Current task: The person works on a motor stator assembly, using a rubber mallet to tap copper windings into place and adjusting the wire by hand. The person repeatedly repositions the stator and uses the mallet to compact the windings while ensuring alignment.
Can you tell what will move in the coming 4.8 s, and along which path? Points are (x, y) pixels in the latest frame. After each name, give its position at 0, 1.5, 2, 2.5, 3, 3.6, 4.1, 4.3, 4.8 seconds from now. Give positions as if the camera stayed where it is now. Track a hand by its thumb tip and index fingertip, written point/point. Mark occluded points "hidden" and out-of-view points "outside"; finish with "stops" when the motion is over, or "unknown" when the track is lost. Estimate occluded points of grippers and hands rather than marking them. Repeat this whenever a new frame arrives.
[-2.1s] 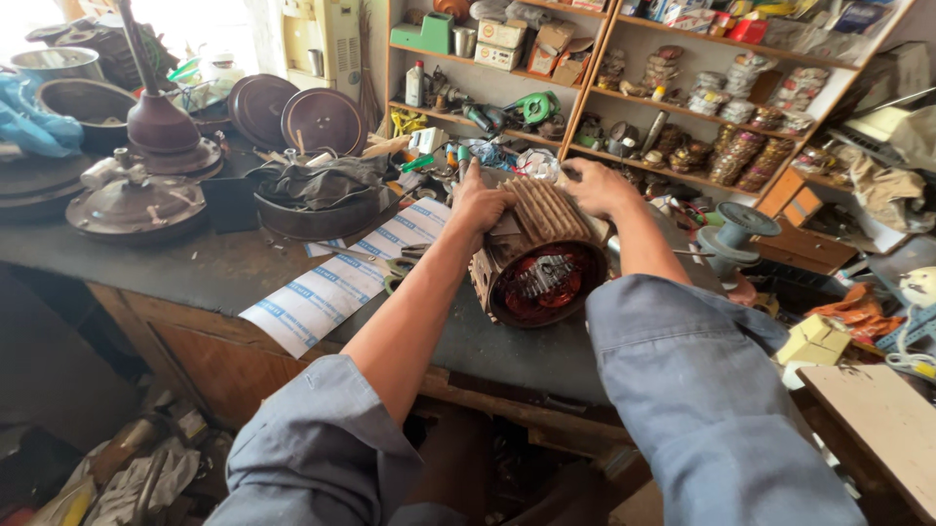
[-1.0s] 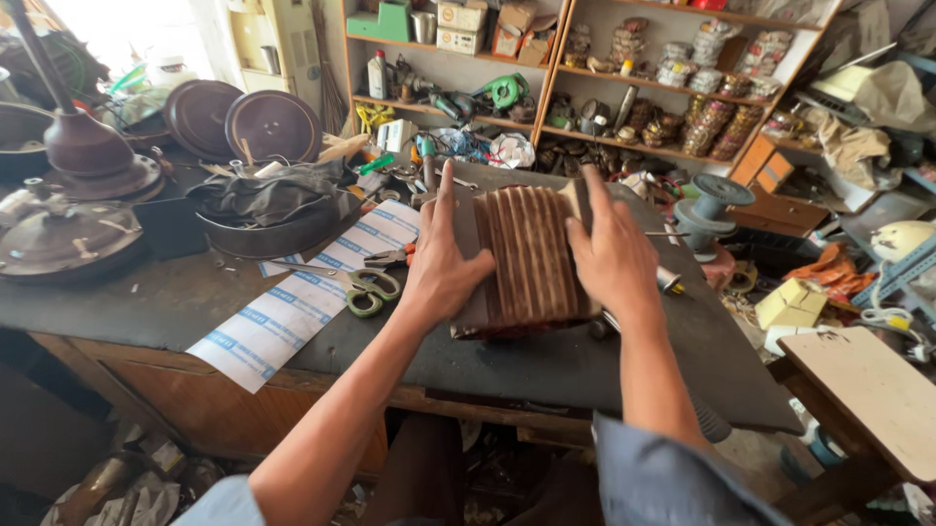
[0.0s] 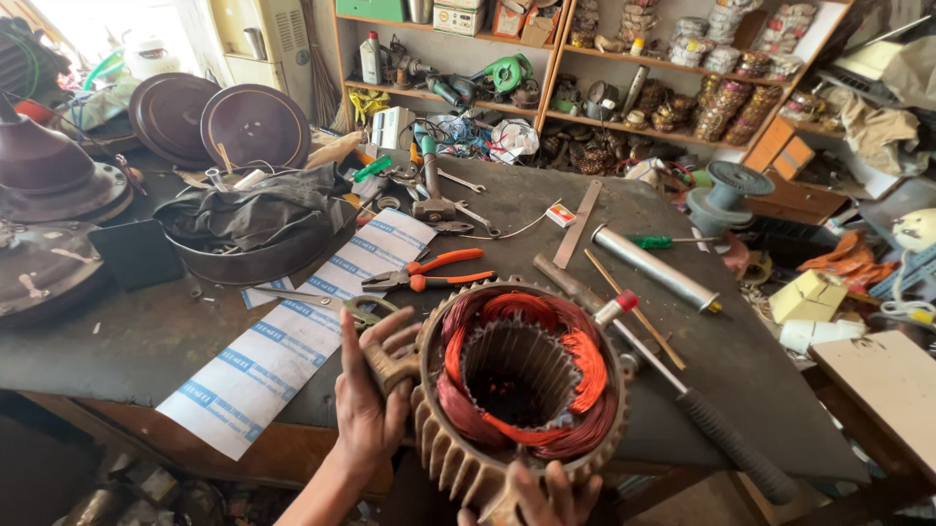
ribbed motor stator with copper windings: (519, 392) (484, 373) (484, 350) (490, 332) (491, 324) (491, 350) (494, 359) stops
left hand: (406, 369)/(341, 306) (446, 333)/(420, 258) (537, 428)/(529, 300) (533, 430)/(525, 299) (544, 419)/(531, 310) (503, 310)/(495, 218) (514, 280)/(505, 263) (513, 282)/(504, 268) (518, 276)/(515, 262)
right hand: (477, 486)/(511, 455) (533, 408)/(548, 321) (547, 416)/(545, 336) (546, 370)/(537, 340) (553, 350)/(546, 335) (527, 278)/(527, 260) (533, 273)/(537, 265) stops

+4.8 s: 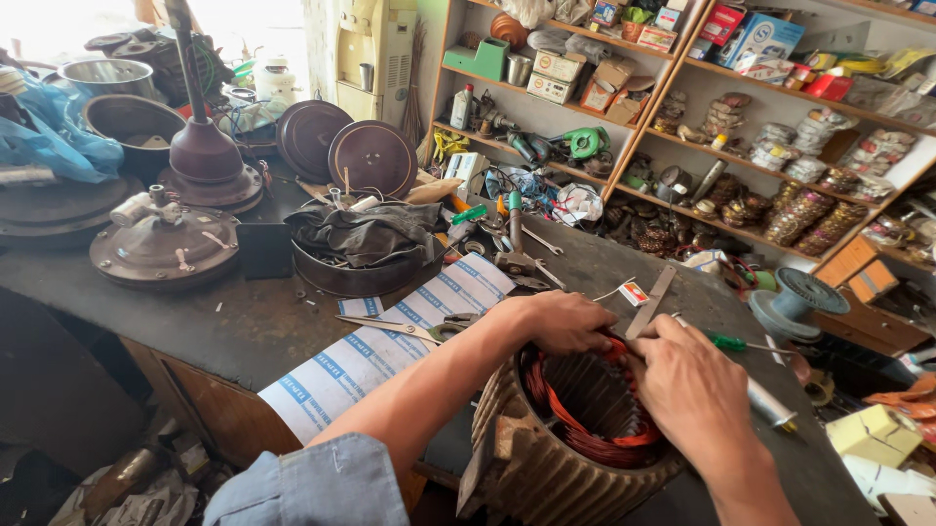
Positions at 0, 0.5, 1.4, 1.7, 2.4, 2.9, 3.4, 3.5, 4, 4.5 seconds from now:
ribbed motor stator with copper windings: (575, 424) (575, 420) (573, 424) (572, 421) (571, 427) (573, 421) (576, 423) (575, 425) (580, 417) (598, 392)
left hand: (608, 348)/(602, 332) (600, 345)/(603, 325) (590, 345)/(601, 324) (592, 327)/(605, 299) (559, 327)/(560, 273) (547, 347)/(571, 291) (549, 359)/(558, 335) (546, 357)/(556, 331) (560, 350)/(575, 277) (600, 463)/(584, 366)
right hand: (638, 356)/(631, 347) (632, 355)/(627, 335) (631, 353)/(618, 335) (617, 349)/(616, 327) (581, 344)/(574, 321) (567, 339)/(556, 325) (572, 332)/(562, 320) (576, 331)/(566, 318) (544, 472)/(580, 412) (567, 440)/(593, 410)

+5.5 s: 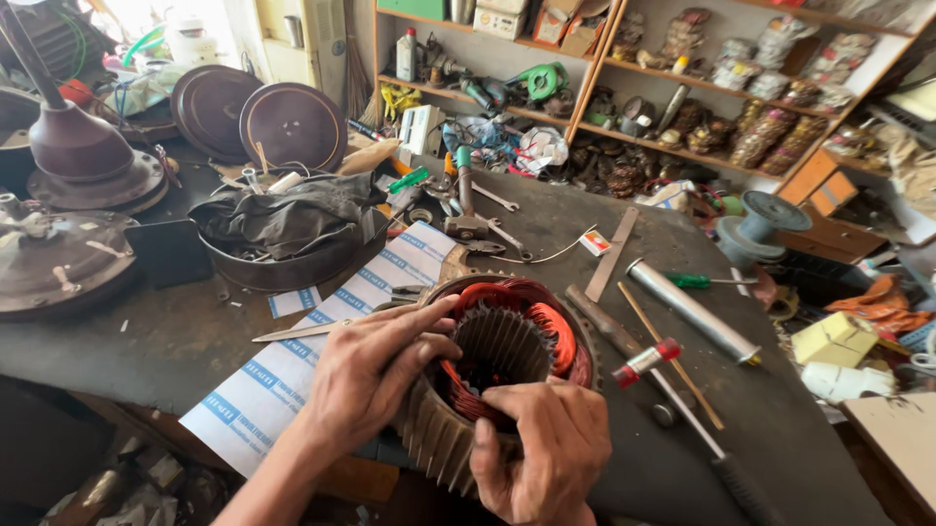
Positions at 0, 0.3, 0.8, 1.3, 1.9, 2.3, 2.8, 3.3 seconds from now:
ribbed motor stator with copper windings: (502, 374) (475, 382) (483, 355) (483, 350) (478, 361) (477, 358) (487, 358) (490, 352)
left hand: (429, 347)/(450, 294) (489, 429)/(483, 343) (486, 420)/(473, 331) (489, 410)/(474, 337) (480, 424)/(471, 338) (482, 425)/(472, 340) (490, 404)/(481, 346) (488, 389)/(488, 350)
right hand: (482, 416)/(498, 392) (498, 431)/(522, 377) (545, 397)/(528, 383) (536, 417)/(533, 383) (533, 416)/(515, 394) (548, 412)/(528, 389) (546, 413)/(538, 389) (555, 405)/(545, 388)

